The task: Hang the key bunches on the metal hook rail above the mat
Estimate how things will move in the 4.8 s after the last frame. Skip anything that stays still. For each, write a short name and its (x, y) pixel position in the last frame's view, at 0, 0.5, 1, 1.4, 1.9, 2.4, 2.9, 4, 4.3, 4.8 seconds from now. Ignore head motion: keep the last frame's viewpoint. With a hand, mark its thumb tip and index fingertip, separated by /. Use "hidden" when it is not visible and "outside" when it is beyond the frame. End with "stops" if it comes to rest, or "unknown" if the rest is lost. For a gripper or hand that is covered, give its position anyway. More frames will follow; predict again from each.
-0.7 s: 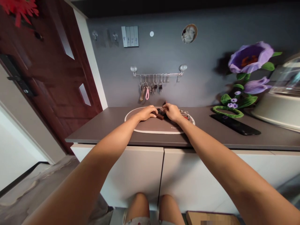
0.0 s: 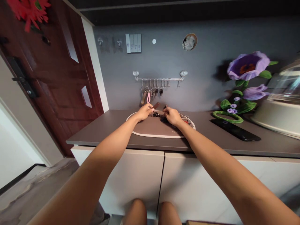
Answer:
key bunch with brown leather strap: (156, 111) (153, 110) (156, 109) (159, 111) (163, 109) (165, 108) (167, 97) stops
left hand: (154, 109)/(153, 109) (151, 100)/(150, 103) (151, 99)/(150, 102) (150, 99)/(151, 103) (158, 110)/(155, 115) (156, 110)/(156, 113) (156, 109)/(157, 111) (156, 109)/(157, 111) (157, 110)/(158, 112) (159, 112)/(159, 115)
right hand: (166, 113)/(162, 111) (162, 111)/(160, 110) (161, 110)/(160, 111) (163, 107)/(162, 108) (166, 104)/(165, 106) (168, 102)/(167, 104) (170, 89)/(169, 91) (167, 89)/(166, 90) (167, 91)/(167, 92) (168, 96)/(167, 94)

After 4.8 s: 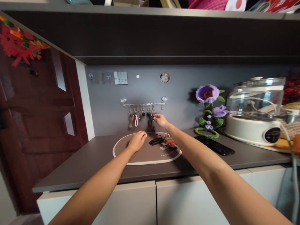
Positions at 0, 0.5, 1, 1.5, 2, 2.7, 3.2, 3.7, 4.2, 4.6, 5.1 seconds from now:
small dark key bunch: (165, 143) (165, 143) (165, 143) (166, 143) (166, 142) (160, 138) (163, 139) (163, 139) (162, 136) (159, 120) (154, 115)
left hand: (146, 135)/(147, 137) (152, 135)/(153, 136) (167, 141)/(169, 140) (169, 145)/(170, 145) (166, 142)/(165, 143) (157, 131)/(156, 132) (162, 134)/(160, 134) (162, 134)/(160, 135) (156, 130)/(156, 132) (152, 130)/(153, 133) (151, 129)/(151, 133)
right hand: (153, 119)/(152, 117) (161, 125)/(160, 123) (171, 134)/(170, 133) (169, 136)/(168, 136) (169, 137)/(167, 138) (166, 134)/(164, 133) (165, 136)/(164, 137) (164, 136)/(164, 137) (164, 131)/(164, 133) (160, 116)/(161, 118) (156, 109)/(155, 110)

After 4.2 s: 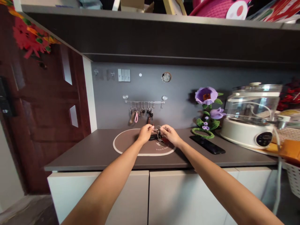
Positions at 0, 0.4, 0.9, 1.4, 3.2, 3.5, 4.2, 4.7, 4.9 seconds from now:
small dark key bunch: (158, 133) (158, 118) (154, 112) stops
large key bunch with black fob and loop: (155, 137) (155, 137) (155, 137) (155, 137) (157, 136) (156, 136) (156, 135) (151, 129) (150, 128)
left hand: (153, 127)/(154, 129) (151, 127)/(151, 130) (149, 125)/(149, 129) (149, 126)/(149, 130) (155, 136)/(154, 134) (155, 138)/(155, 136) (153, 130)/(153, 130) (146, 121)/(148, 123) (144, 120)/(146, 121)
right hand: (161, 128)/(161, 130) (158, 114)/(159, 116) (155, 107)/(155, 108) (155, 107)/(154, 108) (160, 126)/(159, 124) (160, 130)/(158, 129) (159, 130)/(156, 129) (158, 126)/(155, 125) (157, 126)/(154, 125)

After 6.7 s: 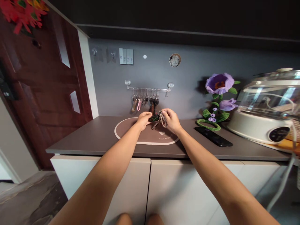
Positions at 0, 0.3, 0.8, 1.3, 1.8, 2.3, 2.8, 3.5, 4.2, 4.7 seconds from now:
large key bunch with black fob and loop: (157, 119) (160, 121) (160, 123) (156, 122) (157, 115) (161, 103) (159, 102) (158, 104) stops
key bunch with red tag: (169, 130) (169, 130) (169, 130) (169, 130) (169, 130) (169, 130) (169, 130) (169, 130) (169, 130) (156, 119)
left hand: (152, 113)/(152, 113) (158, 114)/(158, 112) (162, 118)/(162, 115) (157, 114)/(157, 114) (154, 109)/(154, 110) (150, 110)/(152, 114) (150, 110)/(152, 114) (149, 111)/(151, 114) (151, 115)/(152, 116) (152, 120)/(154, 120)
right hand: (163, 112)/(161, 112) (162, 111)/(161, 111) (163, 110)/(164, 109) (160, 114)/(160, 114) (162, 106)/(161, 109) (163, 93)/(163, 98) (162, 92)/(161, 96) (162, 98)/(161, 98) (162, 116)/(161, 115) (159, 121)/(158, 121)

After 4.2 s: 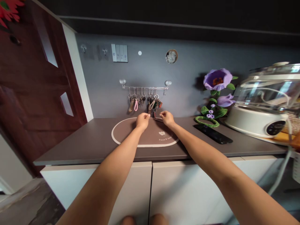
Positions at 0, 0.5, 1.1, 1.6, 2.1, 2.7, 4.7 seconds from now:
key bunch with red tag: (158, 119) (155, 119) (153, 120) (151, 119) (150, 118) (153, 117) (163, 100)
left hand: (149, 115)/(150, 116) (151, 120)/(153, 120) (152, 121)/(151, 119) (149, 116)/(151, 117) (150, 113)/(150, 114) (153, 113)/(152, 114) (149, 122)/(142, 101)
right hand: (160, 115)/(160, 115) (157, 120)/(157, 121) (155, 118)/(154, 120) (157, 112)/(155, 114) (153, 116)/(153, 115) (154, 113)/(155, 114) (158, 120)/(165, 104)

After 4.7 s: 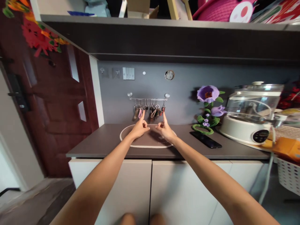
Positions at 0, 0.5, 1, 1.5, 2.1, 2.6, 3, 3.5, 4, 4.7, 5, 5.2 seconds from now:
key bunch with brown leather strap: hidden hidden (151, 113) (151, 113) (151, 115) (152, 108) (149, 117) (143, 131) stops
large key bunch with black fob and loop: (155, 112) (155, 112) (155, 112) (155, 112) (156, 113) (157, 106) (157, 116) (158, 130) (158, 131) (154, 129) hidden hidden
key bunch with red tag: (164, 109) (164, 109) (164, 109) (164, 109) (161, 107) (164, 102) (161, 110) (158, 120) (159, 121) hidden hidden hidden
key bunch with pink loop: (140, 112) (140, 112) (140, 112) (140, 112) (144, 112) (146, 104) (145, 107) (132, 129) (129, 131) (129, 132) (129, 132) hidden
key bunch with tan strap: (136, 113) (136, 113) (136, 113) (136, 113) (140, 108) (137, 111) (134, 115) (131, 120) (126, 132) (121, 130) hidden hidden
bunch of metal and black keys: (146, 108) (146, 108) (146, 108) (146, 108) (148, 109) (149, 103) (148, 105) (139, 125) (136, 127) stops
left hand: (150, 128)/(144, 111) (140, 139)/(132, 121) (138, 119)/(131, 113) (143, 108)/(142, 109) (143, 105)/(148, 107) (145, 101)/(145, 101) (145, 105)/(145, 104) (138, 123)/(137, 122) (130, 124)/(132, 121) (130, 116)/(130, 115) (133, 111)/(129, 120) (131, 116)/(129, 128)
right hand: (157, 127)/(163, 114) (154, 136)/(158, 120) (163, 114)/(168, 111) (163, 105)/(159, 108) (162, 107)/(158, 106) (165, 102)/(161, 101) unknown

